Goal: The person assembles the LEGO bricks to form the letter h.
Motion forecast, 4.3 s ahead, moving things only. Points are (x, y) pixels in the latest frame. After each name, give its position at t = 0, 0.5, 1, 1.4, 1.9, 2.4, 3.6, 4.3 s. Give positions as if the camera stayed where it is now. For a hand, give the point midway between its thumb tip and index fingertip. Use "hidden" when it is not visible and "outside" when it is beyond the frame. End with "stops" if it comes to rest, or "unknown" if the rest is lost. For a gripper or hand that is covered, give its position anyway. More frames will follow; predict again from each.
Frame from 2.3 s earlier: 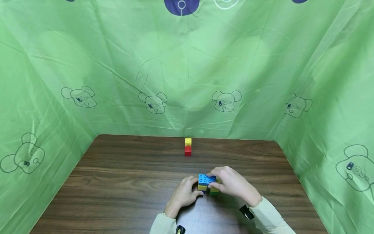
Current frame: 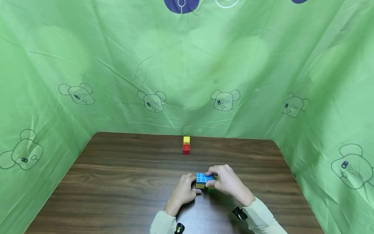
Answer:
blue, yellow and green LEGO arch: (205, 181) (206, 182) (206, 182) (205, 182) (205, 178) (210, 166) (213, 168) (212, 168)
left hand: (198, 187) (199, 189) (199, 190) (199, 191) (196, 190) (195, 193) (183, 156) (186, 151)
right hand: (205, 182) (205, 183) (206, 184) (205, 183) (204, 175) (210, 164) (213, 167) (212, 167)

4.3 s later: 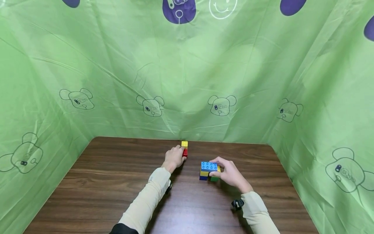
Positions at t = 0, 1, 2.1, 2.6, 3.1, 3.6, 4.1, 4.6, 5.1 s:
red LEGO brick: (185, 153) (198, 149) (207, 161) stops
left hand: (184, 154) (199, 149) (207, 162) (206, 165) (209, 167) (206, 167) (206, 167) (205, 153) (187, 141)

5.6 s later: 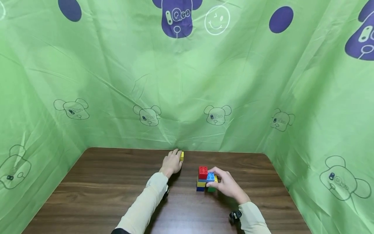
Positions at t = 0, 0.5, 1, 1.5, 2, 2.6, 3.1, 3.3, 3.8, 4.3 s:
yellow LEGO brick: (182, 156) (182, 159) (186, 158) (201, 158) (203, 164) (203, 165) stops
left hand: (180, 157) (180, 158) (187, 157) (202, 157) (205, 163) (206, 164) (205, 165) stops

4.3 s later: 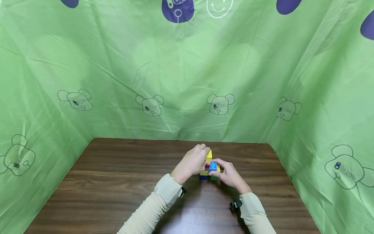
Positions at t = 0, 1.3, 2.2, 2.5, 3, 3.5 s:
blue, yellow and green LEGO arch: (210, 171) (210, 171) (204, 172) (198, 171) (191, 182) (191, 184)
red LEGO brick: (207, 166) hidden (201, 162) (195, 156) (185, 166) (185, 168)
yellow LEGO brick: (209, 155) (207, 156) (203, 151) (197, 144) (185, 157) (185, 160)
left hand: (209, 158) (209, 156) (198, 166) (191, 160) (183, 171) (183, 174)
right hand: (208, 169) (209, 169) (211, 168) (203, 165) (195, 172) (193, 175)

